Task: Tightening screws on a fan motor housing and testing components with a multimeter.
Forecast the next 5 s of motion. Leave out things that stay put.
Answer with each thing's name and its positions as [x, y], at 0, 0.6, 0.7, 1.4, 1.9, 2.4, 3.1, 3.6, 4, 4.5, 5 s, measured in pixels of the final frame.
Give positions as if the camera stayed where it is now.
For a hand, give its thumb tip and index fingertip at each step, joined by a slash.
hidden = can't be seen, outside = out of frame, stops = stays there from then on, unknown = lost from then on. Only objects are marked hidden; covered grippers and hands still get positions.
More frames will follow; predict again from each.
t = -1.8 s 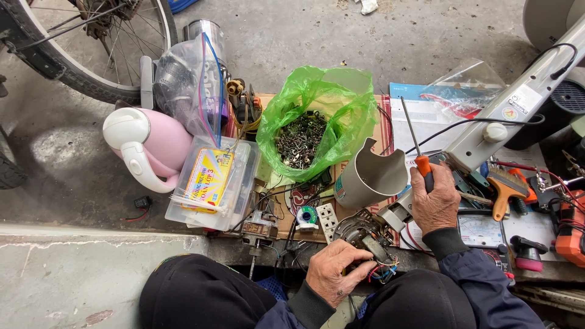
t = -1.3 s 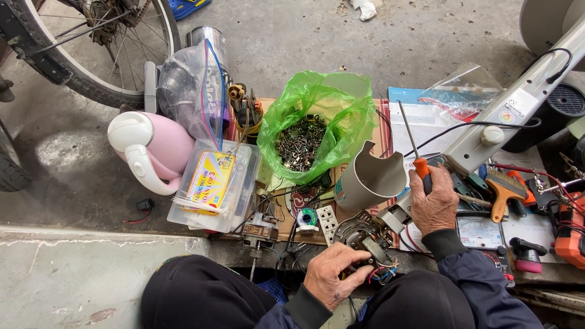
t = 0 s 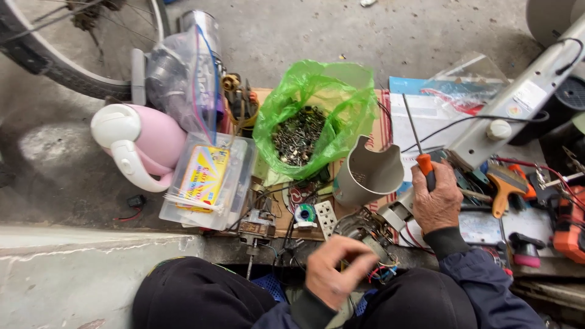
orange-handled screwdriver: [422, 157] [425, 160] [425, 161] [423, 162] [423, 165] [424, 165] [425, 167] [427, 169] [424, 170] [429, 161] [432, 155]
left hand: [373, 259]/[369, 258] [322, 201]/[321, 196] [300, 166]/[294, 165] [289, 157]/[290, 158] [293, 153]/[298, 148] [292, 144]/[294, 144] [306, 130]/[311, 128] [307, 130]/[308, 127] [298, 130]/[299, 125] [302, 151]/[301, 133] [325, 194]/[324, 185]

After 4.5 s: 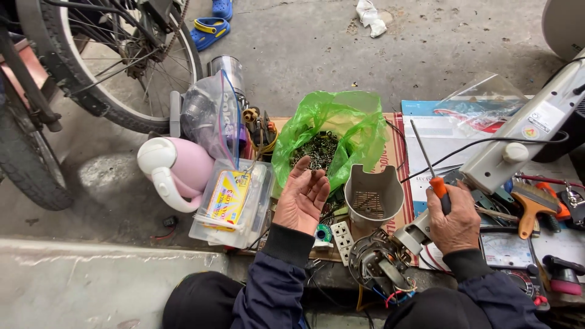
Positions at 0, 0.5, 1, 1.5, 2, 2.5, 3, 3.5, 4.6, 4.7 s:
orange-handled screwdriver: [436, 181] [439, 174] [440, 172] [440, 171] [438, 173] [442, 179] [438, 174] [433, 172] stops
small metal screw: hidden hidden [355, 254] [353, 255] [367, 279] [350, 261] [370, 265] [384, 268] hidden hidden
left hand: [305, 175]/[305, 159] [328, 215]/[329, 207] [342, 257]/[348, 249] [344, 260]/[348, 251] [360, 284]/[360, 277] [348, 267]/[349, 255] [367, 274]/[367, 264] [383, 276]/[380, 265] [388, 274]/[391, 265] [386, 274]/[392, 264]
right hand: [431, 195]/[441, 190] [431, 185]/[443, 184] [432, 183]/[444, 182] [432, 181]/[445, 182] [432, 187]/[442, 183] [432, 191]/[437, 188] [431, 186]/[439, 182] [428, 186]/[435, 181] [421, 180]/[431, 179] [421, 180]/[431, 180]

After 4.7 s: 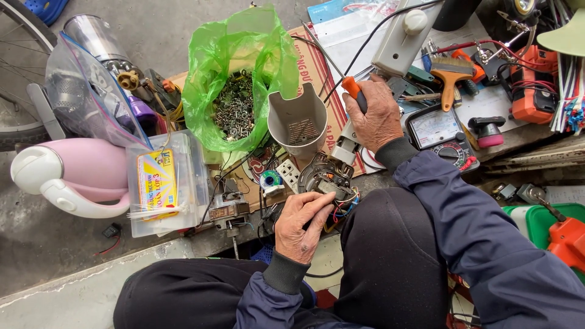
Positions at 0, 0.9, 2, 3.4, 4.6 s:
left hand: [330, 206]/[332, 194] [332, 208]/[330, 197] [331, 209]/[329, 198] [337, 209]/[326, 206] [336, 208]/[332, 201]

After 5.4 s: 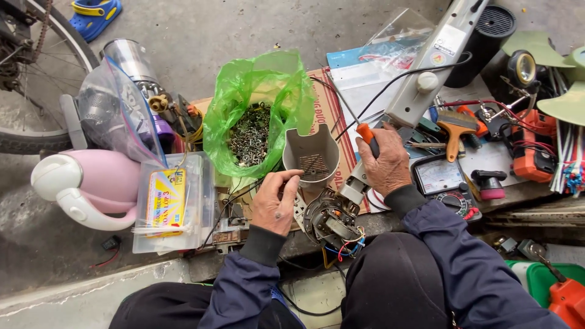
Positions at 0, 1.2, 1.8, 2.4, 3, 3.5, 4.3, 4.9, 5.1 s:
grey vented fan motor cover: [311, 156] [321, 235] [339, 267] [320, 143] [323, 161] stops
left hand: [294, 179]/[300, 172] [271, 255]/[289, 241] [294, 266]/[310, 255] [295, 169]/[293, 181] [272, 237]/[271, 233] [265, 219]/[266, 212] [253, 187]/[252, 185] [247, 194]/[248, 196] [250, 196]/[249, 195]

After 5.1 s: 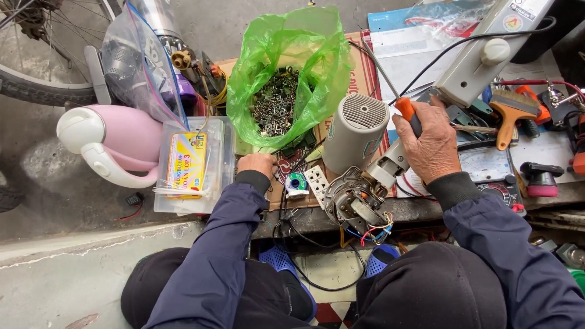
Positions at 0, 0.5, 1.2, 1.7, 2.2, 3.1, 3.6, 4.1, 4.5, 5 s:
orange-handled screwdriver: [401, 101] [399, 104] [402, 101] [399, 99] [399, 102] [395, 102] [396, 102] [435, 113] [453, 182] [492, 166]
grey vented fan motor cover: [356, 133] [356, 133] [339, 127] [297, 251] [377, 238] [372, 230] [369, 221] [368, 218] [366, 218] [363, 219]
left hand: [274, 167]/[273, 166] [329, 133]/[320, 120] [361, 131]/[325, 91] [234, 240]/[240, 232] [396, 268]/[355, 222] [387, 266]/[350, 207] [376, 253]/[344, 198] stops
right hand: [393, 117]/[404, 106] [389, 120]/[401, 105] [393, 118]/[401, 104] [397, 117]/[399, 110] [397, 119]/[401, 112] [392, 119]/[396, 108] [394, 118]/[398, 106] [427, 130]/[431, 114] [445, 194]/[452, 192] [483, 177]/[495, 177]

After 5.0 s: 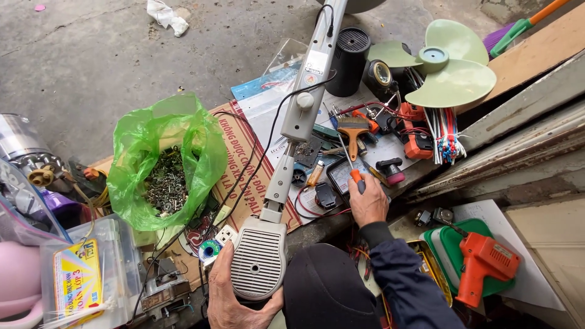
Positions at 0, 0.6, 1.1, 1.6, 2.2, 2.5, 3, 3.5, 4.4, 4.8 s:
orange-handled screwdriver: [354, 171] [377, 150] stops
grey vented fan motor cover: [259, 259] [260, 257] [263, 257] [258, 259] [261, 257] [260, 254] [263, 251] [264, 248] [272, 256] [273, 257]
black headlamp with orange rim: [325, 196] [325, 196] [330, 194] [377, 226] [307, 195] [321, 177] [320, 200] [309, 223] [313, 233] [316, 254]
left hand: [283, 287]/[229, 247] [281, 287]/[229, 246] [284, 281]/[232, 246] [282, 280]/[229, 247] [281, 281]/[229, 245] [282, 282]/[229, 245] [280, 285]/[228, 244] [282, 275]/[229, 239] [294, 274]/[235, 244] [293, 277]/[235, 243]
right hand: [351, 181]/[360, 178] [351, 177]/[361, 154] [324, 198]/[335, 177] [386, 235]/[400, 194] [321, 181]/[315, 160] [333, 169]/[324, 166] [322, 195]/[325, 189] [319, 217]/[317, 211] [317, 219]/[322, 220] [317, 248]/[331, 213]

